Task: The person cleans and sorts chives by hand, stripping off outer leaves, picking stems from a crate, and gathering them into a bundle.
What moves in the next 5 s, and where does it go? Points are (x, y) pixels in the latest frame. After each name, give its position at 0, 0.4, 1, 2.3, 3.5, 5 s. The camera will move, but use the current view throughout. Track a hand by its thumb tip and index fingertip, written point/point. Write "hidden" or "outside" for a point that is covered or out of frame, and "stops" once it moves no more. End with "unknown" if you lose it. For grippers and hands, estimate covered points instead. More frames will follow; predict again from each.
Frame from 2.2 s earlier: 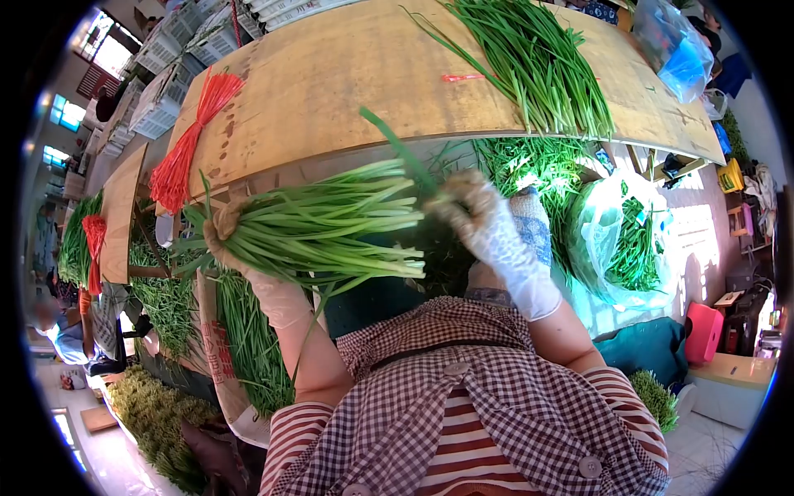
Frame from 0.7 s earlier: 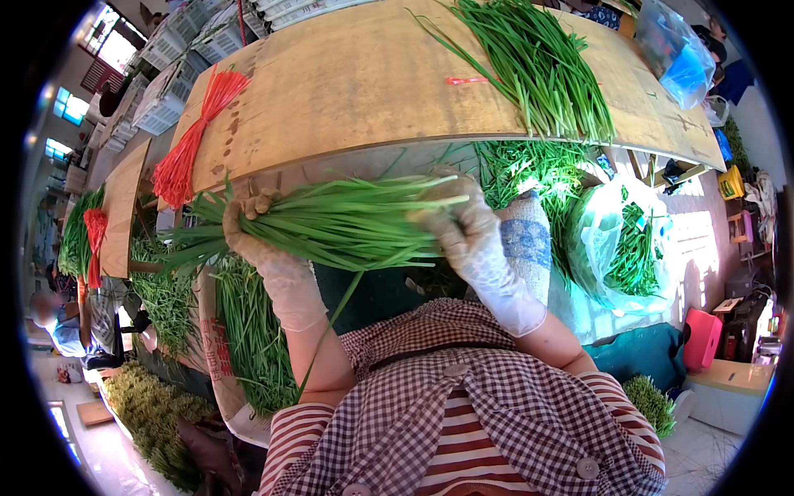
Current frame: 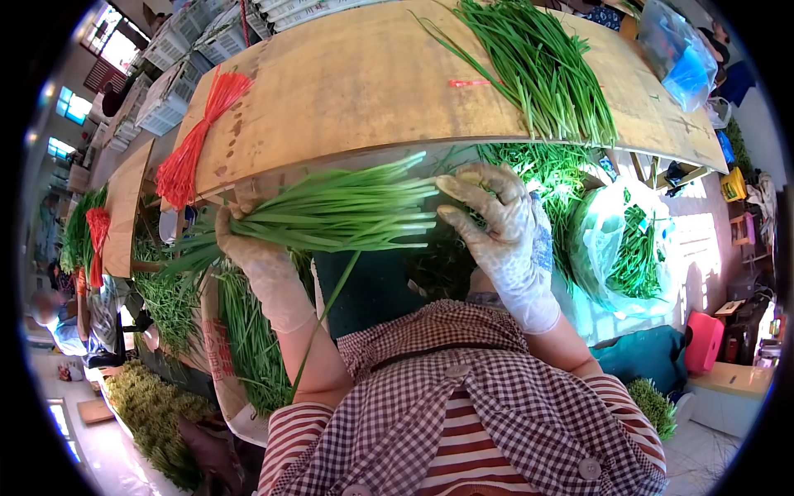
bunch of green chives: (320, 213) (333, 213) (317, 217) (332, 245) (315, 263) (327, 203)
left hand: (224, 209)/(236, 222) (232, 203)/(242, 214) (233, 204)/(239, 198) (236, 208)/(251, 181) (263, 254)/(286, 231) (235, 207)/(245, 210)
right hand: (453, 210)/(454, 188) (407, 223)/(412, 206) (432, 218)/(431, 183) (405, 227)/(405, 212) (403, 242)/(395, 227) (411, 218)/(404, 210)

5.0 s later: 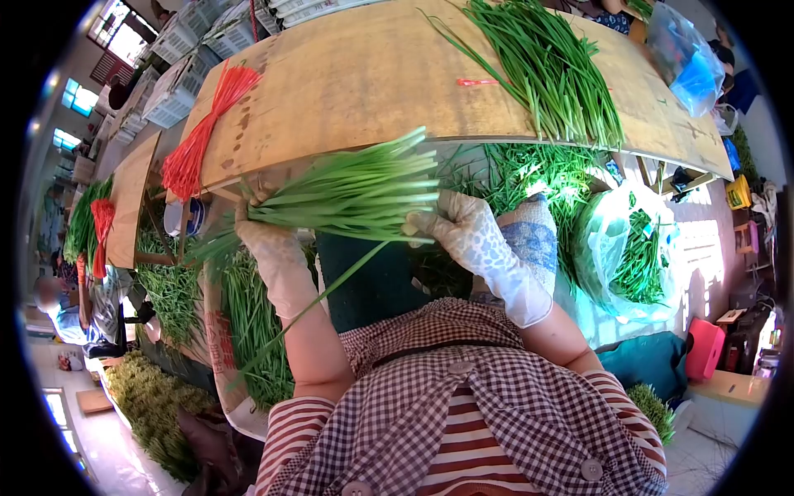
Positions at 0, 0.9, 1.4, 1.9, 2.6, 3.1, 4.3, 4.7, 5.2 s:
bunch of green chives: (333, 198) (321, 214) (309, 204) outside (321, 111) (326, 102) (335, 102) (342, 84) (352, 93)
left hand: (240, 200)/(251, 203) (259, 162)/(267, 170) (251, 163)/(263, 153) (209, 216)/(212, 207) (321, 156)/(342, 152) (302, 146)/(339, 136) (337, 161)/(346, 160) (373, 131)/(375, 129) (368, 142)/(377, 144)
right hand: (417, 215)/(410, 206) (409, 297)/(401, 196) (408, 276)/(413, 248) outside (386, 146)/(393, 159) (430, 135)/(455, 102) (433, 226)/(437, 219) (416, 151)/(410, 135) (471, 124)/(491, 122)

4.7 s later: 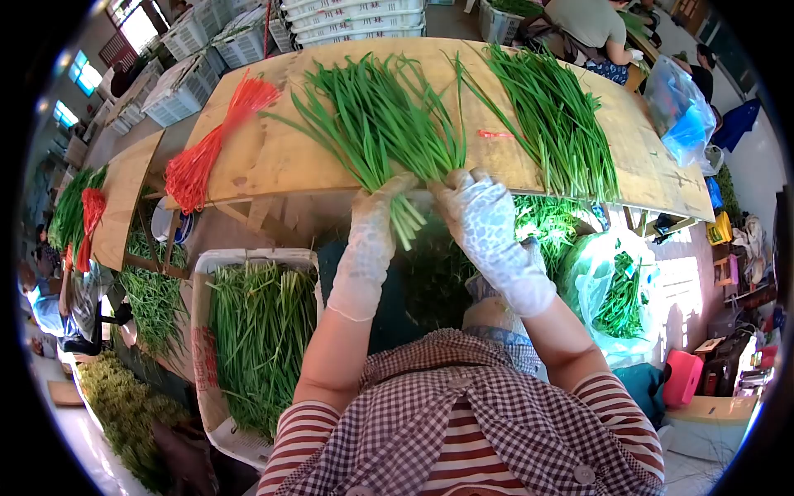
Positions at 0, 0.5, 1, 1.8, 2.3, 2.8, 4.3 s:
bunch of green chives: (382, 124) (385, 133) (401, 96) (408, 113) (414, 127) (563, 33) hidden
left hand: (407, 176)/(406, 173) (396, 183)/(403, 186) (446, 175)/(432, 145) (448, 171)/(461, 170) (463, 198)/(476, 197) (514, 254)/(517, 218) (251, 366)/(263, 358)
right hand: (445, 200)/(442, 184) (500, 182)/(513, 179) (462, 151)/(474, 121) (452, 205)/(465, 151) (454, 206)/(486, 180) (579, 105)/(586, 75) (269, 348)/(261, 332)

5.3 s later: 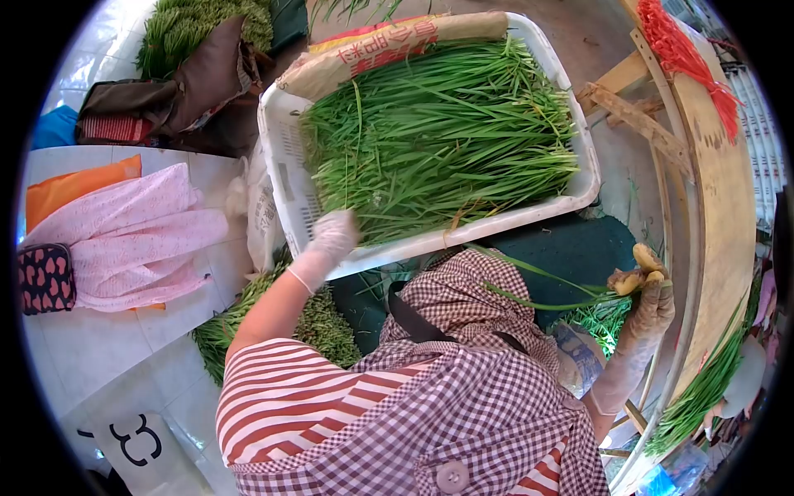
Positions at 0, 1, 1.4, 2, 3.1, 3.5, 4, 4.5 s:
few thin chive stalks: (558, 293) (692, 267) (687, 314) (696, 344) (638, 398) (636, 387) (631, 408) (623, 413)
left hand: (361, 238)/(354, 227) (680, 319)/(680, 315) (680, 347)/(682, 338) (703, 348)/(694, 345) (659, 402)/(658, 396) (654, 398)/(651, 394) (646, 421)/(632, 417) (634, 433)/(615, 429)
right hand: (655, 277)/(640, 255) (664, 362)/(670, 344) (649, 395)/(646, 388) (674, 405)/(687, 389) (674, 410)/(675, 391) (658, 407)/(658, 395) (666, 412)/(673, 395) (642, 423)/(657, 404)

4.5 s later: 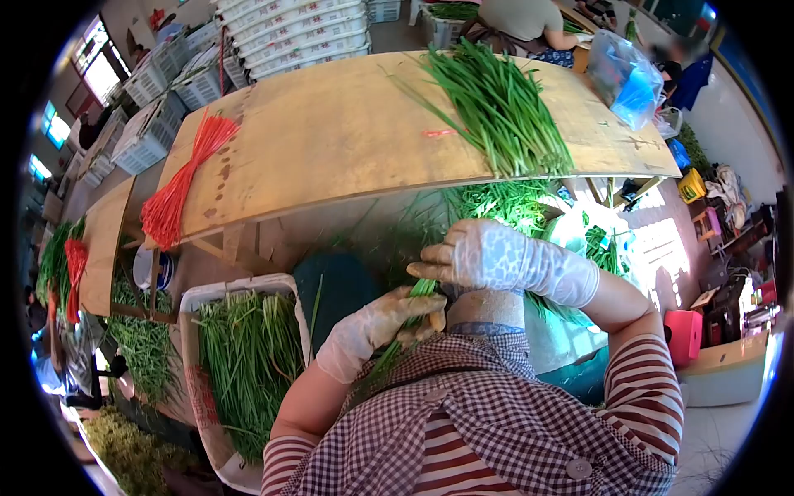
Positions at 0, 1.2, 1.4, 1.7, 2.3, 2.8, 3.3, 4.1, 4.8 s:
bunch of green chives: hidden (273, 351) (273, 351) (256, 349) (263, 360) (267, 363) (262, 355) (142, 326) (233, 46)
left hand: (443, 298)/(435, 326) (281, 358)/(263, 354) (295, 336)/(262, 330) (270, 341)/(262, 335) (294, 363)/(264, 353) (244, 321)/(267, 320) (251, 336)/(270, 324) (318, 427)/(311, 423) (290, 317)/(282, 301)
right hand: (451, 269)/(414, 264) (447, 177)/(443, 159) (325, 288)/(329, 258) (279, 328)/(267, 288) (258, 354)/(266, 306) (262, 342)/(260, 317) (260, 363)/(263, 308) (141, 270)/(137, 265) (298, 139)/(293, 119)

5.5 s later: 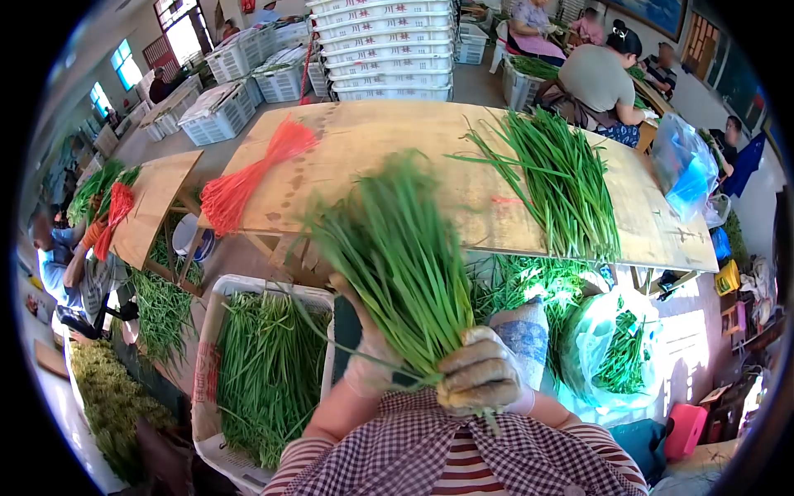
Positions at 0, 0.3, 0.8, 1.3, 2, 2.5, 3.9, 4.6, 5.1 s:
bunch of green chives: (403, 273) (333, 104) (400, 73) (425, 81) (395, 71) (334, 152) (376, 300) (395, 314) (365, 318)
left hand: (352, 273)/(402, 245) (359, 100)/(367, 96) (414, 62)/(408, 56) (405, 123)/(407, 92) (432, 81)/(407, 51) (330, 109)/(325, 87) (299, 267)/(307, 279) (316, 285)/(318, 289) (273, 299)/(277, 298)
right hand: (444, 406)/(452, 396) (477, 297)/(533, 203) (385, 141)/(424, 69) (397, 127)/(402, 104) (390, 136)/(413, 107) (483, 281)/(483, 251) (557, 342)/(545, 339) (476, 320)/(461, 314) (530, 321)/(520, 316)

